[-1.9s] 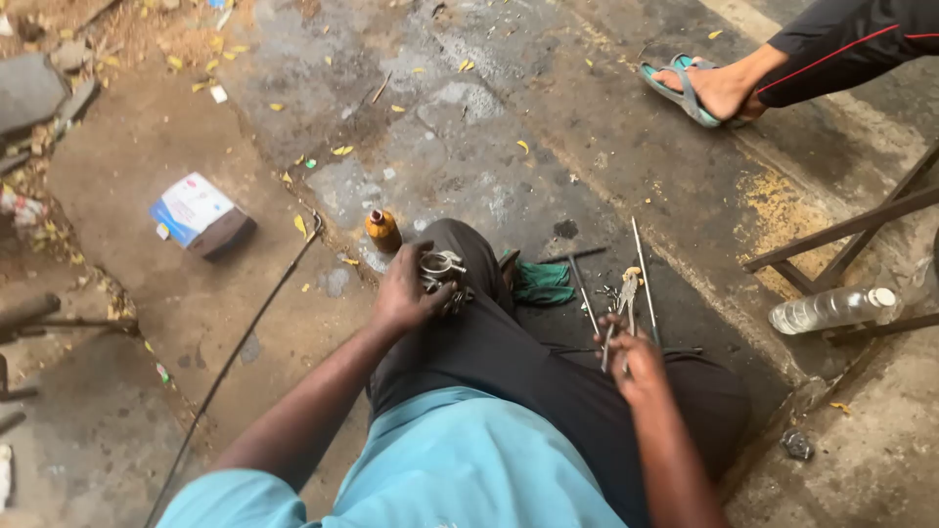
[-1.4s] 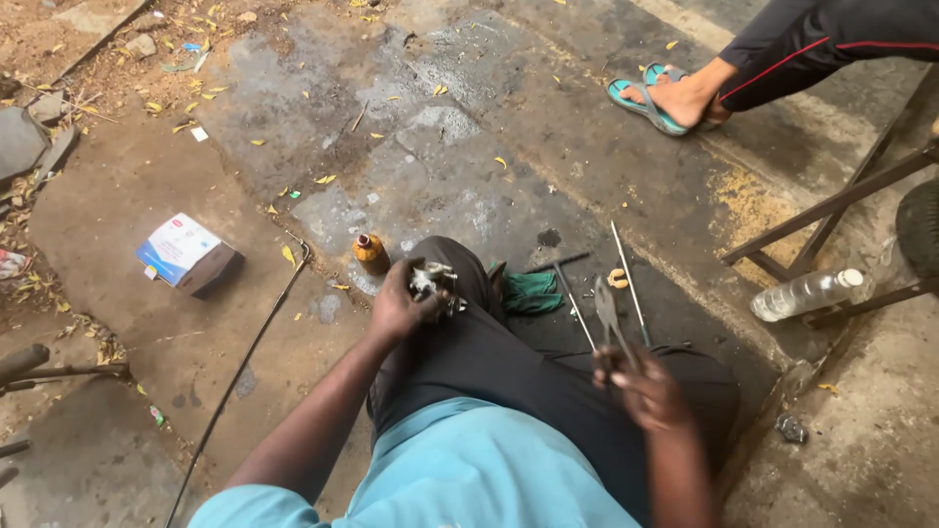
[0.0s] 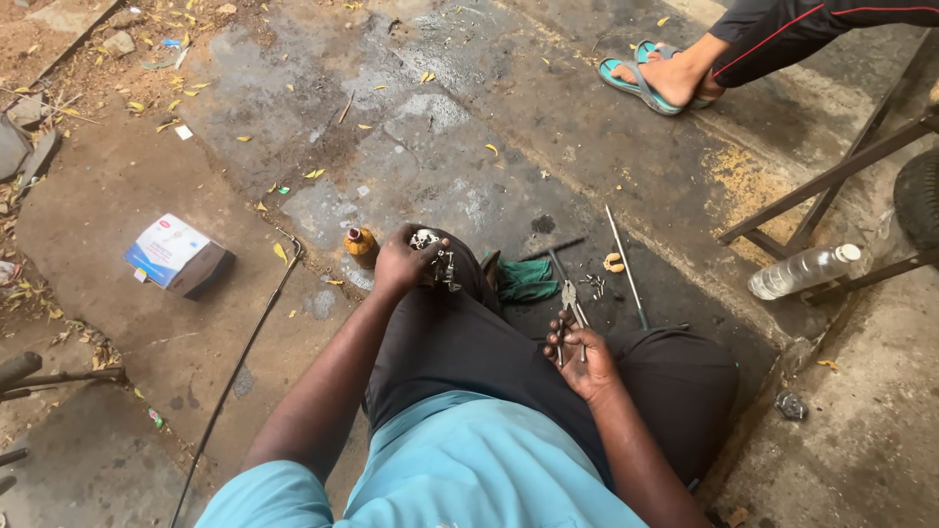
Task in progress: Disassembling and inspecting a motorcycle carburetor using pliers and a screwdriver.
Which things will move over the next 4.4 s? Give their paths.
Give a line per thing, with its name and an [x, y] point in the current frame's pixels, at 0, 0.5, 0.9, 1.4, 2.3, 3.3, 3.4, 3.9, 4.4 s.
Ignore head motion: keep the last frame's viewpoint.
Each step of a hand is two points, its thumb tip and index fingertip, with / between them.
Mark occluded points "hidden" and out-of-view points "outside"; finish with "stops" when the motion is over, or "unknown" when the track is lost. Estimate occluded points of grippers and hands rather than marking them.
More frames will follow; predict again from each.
metal carburetor: [434, 257] [440, 256] [440, 270] [431, 286] [432, 297] [428, 286] stops
steel pliers: [571, 312] [568, 312] [564, 316] [828, 272] [627, 309] [491, 306] stops
left hand: [446, 243]/[424, 234] [452, 247]/[426, 231] [457, 263]/[434, 241] [441, 266]/[427, 258] [445, 277]/[432, 265] [447, 257]/[429, 249] [449, 260]/[430, 251] stops
right hand: [568, 338]/[562, 317] [566, 337]/[561, 317] [559, 340]/[554, 321] [791, 289]/[806, 279] [601, 335]/[608, 307] [537, 336]/[510, 313] [536, 334]/[510, 311] [538, 335]/[512, 311] [545, 342]/[514, 319]

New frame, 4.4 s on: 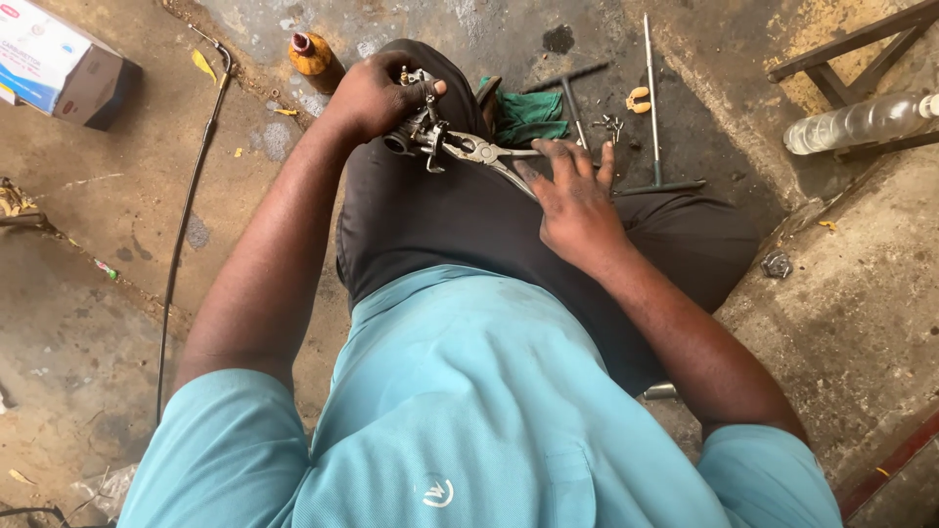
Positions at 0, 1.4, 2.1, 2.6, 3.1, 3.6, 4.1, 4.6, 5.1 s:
metal carburetor: [420, 122] [423, 117] [426, 119] [428, 121] [428, 120] [427, 117] [427, 118] [424, 151] [425, 158]
steel pliers: [496, 155] [500, 153] [493, 168] [491, 180] [489, 185] [490, 163] [501, 166] [545, 154] outside
left hand: [441, 90]/[412, 69] [441, 85]/[420, 62] [448, 95]/[420, 58] [450, 100]/[424, 57] [451, 105]/[422, 65] [449, 90]/[419, 59] [446, 99]/[437, 64] [441, 120]/[431, 101] [439, 134]/[430, 117]
right hand: [556, 199]/[521, 168] [559, 193]/[523, 161] [550, 211]/[520, 184] [544, 220]/[510, 191] [539, 244]/[498, 215] [539, 208]/[515, 173] [537, 216]/[537, 191] [573, 209]/[560, 167] outside

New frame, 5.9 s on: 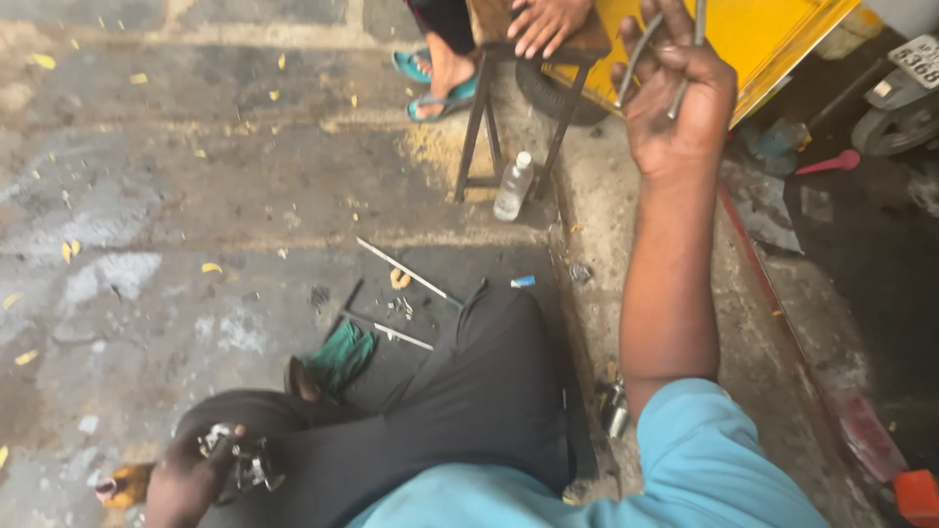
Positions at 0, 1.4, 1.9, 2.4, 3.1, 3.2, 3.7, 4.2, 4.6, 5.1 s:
metal carburetor: [242, 459] [239, 454] [229, 429] [267, 459] [265, 491] [267, 494] [271, 490] [265, 462] [264, 446] [238, 449]
steel pliers: [668, 37] [419, 260] [342, 401] [315, 428] [294, 446] [293, 450] [283, 452] [288, 438] [300, 422] [295, 406]
left hand: [237, 439]/[208, 428] [232, 424]/[216, 426] [185, 420]/[209, 410] [223, 454]/[229, 436] [247, 446]/[270, 457] [250, 446]/[274, 459] [264, 441]/[286, 449] [223, 441]/[245, 440] [212, 436]/[218, 439] [187, 448]/[200, 454]
right hand: [659, 55]/[651, 8] [418, 311]/[402, 286] [384, 413]/[370, 397] [358, 426]/[339, 419] [343, 419]/[296, 444] [343, 414]/[296, 444] [324, 404]/[278, 452] [340, 407]/[288, 443] [351, 404]/[310, 417] [355, 382]/[319, 395]

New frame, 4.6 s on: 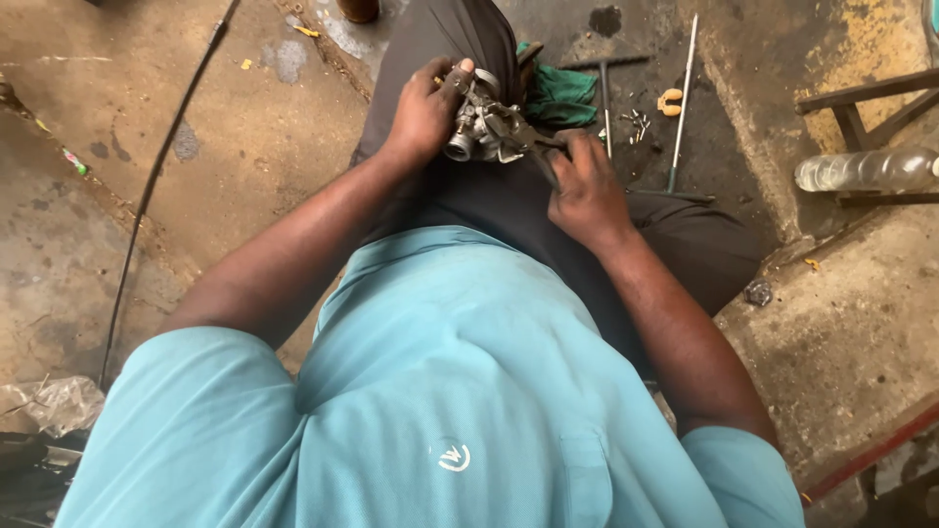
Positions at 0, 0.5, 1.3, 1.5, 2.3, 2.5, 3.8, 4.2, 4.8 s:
metal carburetor: [478, 120] [468, 98] [477, 66] [483, 53] [450, 104] [460, 101] [452, 83] [457, 95] [449, 78]
steel pliers: [528, 139] [535, 122] [526, 119] [526, 123] [507, 134] [513, 133] [514, 110] [514, 121] [527, 110]
left hand: [467, 63]/[458, 70] [450, 48]/[444, 66] [466, 30]/[443, 22] [495, 38]/[457, 11] [466, 134]/[430, 59] [481, 140]/[430, 56] [466, 127]/[434, 33] [482, 130]/[417, 47] [460, 104]/[438, 26]
right hand: [565, 176]/[545, 148] [588, 165]/[563, 139] [541, 194]/[526, 153] [525, 192]/[512, 160] [538, 200]/[528, 156] [542, 206]/[532, 160] [551, 148]/[531, 119] [552, 171]/[536, 141] [571, 162]/[553, 129]

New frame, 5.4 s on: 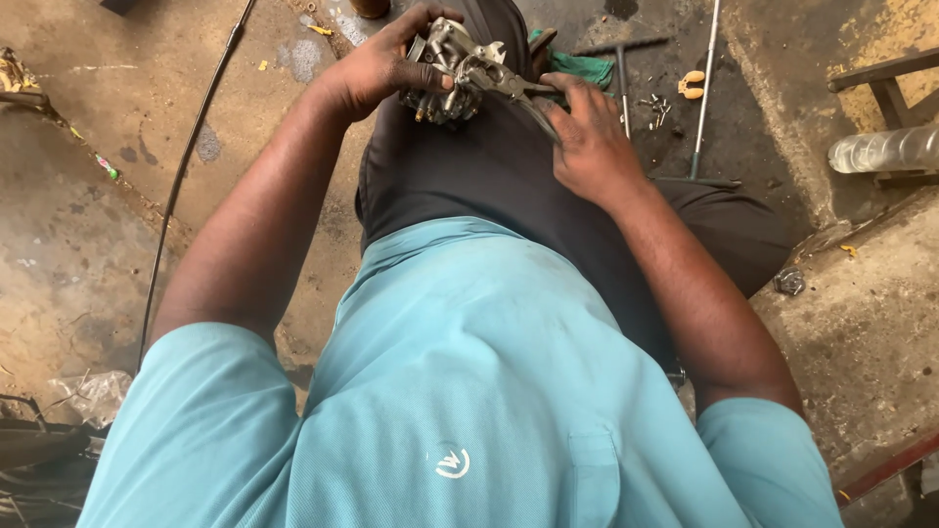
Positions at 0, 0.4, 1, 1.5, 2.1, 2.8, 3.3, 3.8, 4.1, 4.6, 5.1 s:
metal carburetor: [445, 76] [453, 79] [456, 74] [464, 79] [440, 68] [461, 84] [474, 104] [492, 106] [487, 97] [502, 100] [516, 107]
steel pliers: [515, 87] [517, 98] [522, 101] [521, 100] [576, 78] [542, 74] [528, 82] [542, 85] [545, 85] [545, 82] [555, 112]
left hand: [449, 91]/[457, 15] [452, 116]/[460, 22] [476, 113]/[443, 7] [486, 113]/[437, 22] [440, 82]/[433, 18] [483, 128]/[440, 31] [498, 150]/[451, 43] [514, 146]/[460, 51] [504, 137]/[463, 37] [523, 138]/[468, 54] [529, 131]/[495, 52]
right hand: [566, 134]/[534, 99] [562, 132]/[534, 105] [562, 158]/[542, 110] [560, 169]/[539, 126] [588, 140]/[563, 73] [523, 116]/[524, 94] [504, 124]/[519, 102] [519, 116]/[524, 116] [526, 113]/[528, 96] [529, 111]/[527, 115] [536, 123]/[535, 106]

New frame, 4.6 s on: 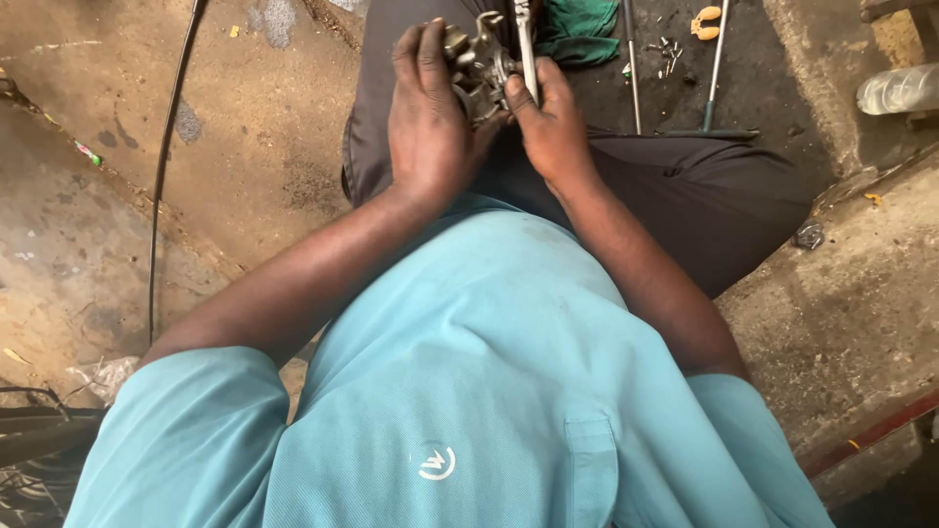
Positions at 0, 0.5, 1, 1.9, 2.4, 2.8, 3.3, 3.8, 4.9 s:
metal carburetor: [478, 69] [493, 76] [416, 47] [446, 77] [469, 79] [468, 73] [474, 56] [459, 80] [441, 40]
steel pliers: [525, 44] [539, 78] [539, 67] [490, 62] [501, 73] [497, 58] [518, 10] [497, 84] [545, 47]
left hand: [504, 110]/[432, 19] [510, 103]/[463, 15] [426, 74]/outside [461, 114]/[400, 14] [477, 112]/[427, 13] [483, 99]/outside [486, 93]/outside [466, 122]/[430, 38] [445, 76]/outside
right hand: [508, 79]/[509, 82] [518, 93]/[516, 72] [527, 112]/[525, 96] [477, 97]/[478, 37] [494, 102]/[499, 53] [483, 101]/[497, 71] [500, 86]/[514, 35] [493, 114]/[497, 69] [507, 41]/[510, 32]

